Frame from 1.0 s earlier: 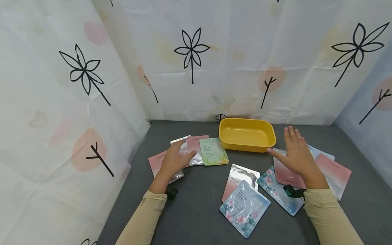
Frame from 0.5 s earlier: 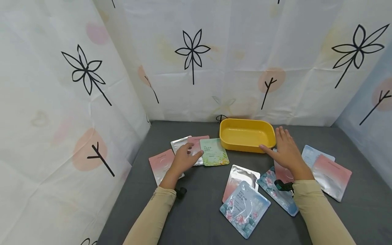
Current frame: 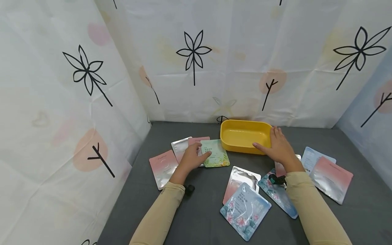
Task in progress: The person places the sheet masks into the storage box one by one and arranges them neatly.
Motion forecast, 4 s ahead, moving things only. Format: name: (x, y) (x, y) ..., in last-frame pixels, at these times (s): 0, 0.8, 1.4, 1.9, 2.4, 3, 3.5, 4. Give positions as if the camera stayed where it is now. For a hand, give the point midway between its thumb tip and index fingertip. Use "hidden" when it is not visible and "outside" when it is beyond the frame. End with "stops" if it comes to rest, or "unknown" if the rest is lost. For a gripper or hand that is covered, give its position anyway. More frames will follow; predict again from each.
green floral sheet mask packet: (215, 153) (215, 153) (216, 154) (214, 153) (208, 147) (211, 138) (217, 135) (221, 134)
left hand: (205, 149) (211, 153) (209, 155) (207, 152) (204, 144) (208, 136) (214, 132) (218, 131)

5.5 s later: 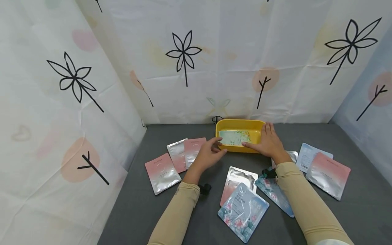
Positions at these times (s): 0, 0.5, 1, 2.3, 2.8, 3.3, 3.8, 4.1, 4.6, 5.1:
pink and silver sheet mask packet: (194, 151) (194, 151) (194, 151) (194, 151) (193, 154) (194, 155) (194, 155) (196, 154) (199, 148) (200, 141)
left hand: (224, 145) (213, 146) (198, 144) (191, 156) (191, 159) (193, 162) (193, 156) (193, 153) (197, 147) (198, 140)

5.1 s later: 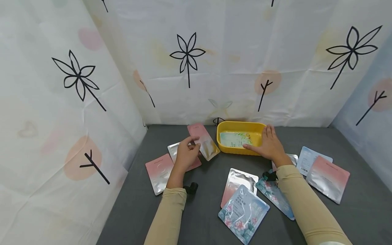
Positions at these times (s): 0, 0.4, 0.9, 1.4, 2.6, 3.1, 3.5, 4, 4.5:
pink and silver sheet mask packet: (204, 142) (204, 136) (201, 132) (207, 136) (237, 139) stops
left hand: (200, 141) (201, 137) (198, 134) (205, 137) (225, 149) (211, 147) (197, 144) (183, 143) (169, 144)

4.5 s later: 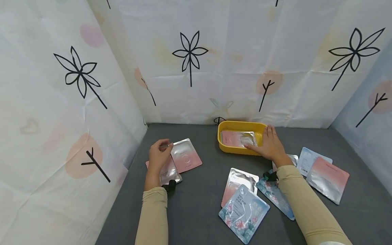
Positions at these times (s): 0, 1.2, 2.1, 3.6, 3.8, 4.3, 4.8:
left hand: (170, 143) (173, 150) (175, 153) (179, 151) (179, 149) (180, 147) (182, 145)

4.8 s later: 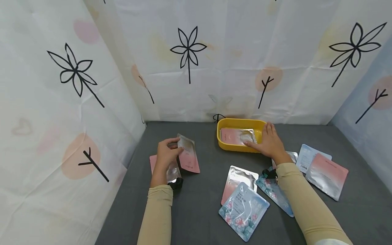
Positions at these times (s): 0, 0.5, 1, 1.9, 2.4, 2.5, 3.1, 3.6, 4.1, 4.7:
pink and silver sheet mask packet: (188, 154) (192, 150) (200, 140) (211, 137) (212, 137) (214, 138) (225, 141) (226, 141) (225, 135) (240, 136)
left hand: (181, 144) (185, 138) (191, 131) (200, 129) (203, 130) (204, 130) (213, 137) (213, 139) (217, 137) (222, 145)

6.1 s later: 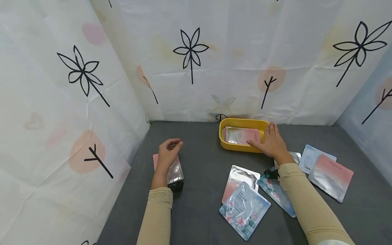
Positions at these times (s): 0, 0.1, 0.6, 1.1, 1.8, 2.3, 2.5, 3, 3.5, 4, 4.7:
pink and silver sheet mask packet: (171, 169) (171, 169) (171, 169) (171, 169) (169, 168) (174, 170) (177, 172) (180, 171) (181, 167) (184, 163) (195, 153)
left hand: (180, 142) (177, 142) (161, 145) (154, 150) (160, 155) (164, 158) (167, 160) (170, 159) (170, 154) (173, 149) (186, 138)

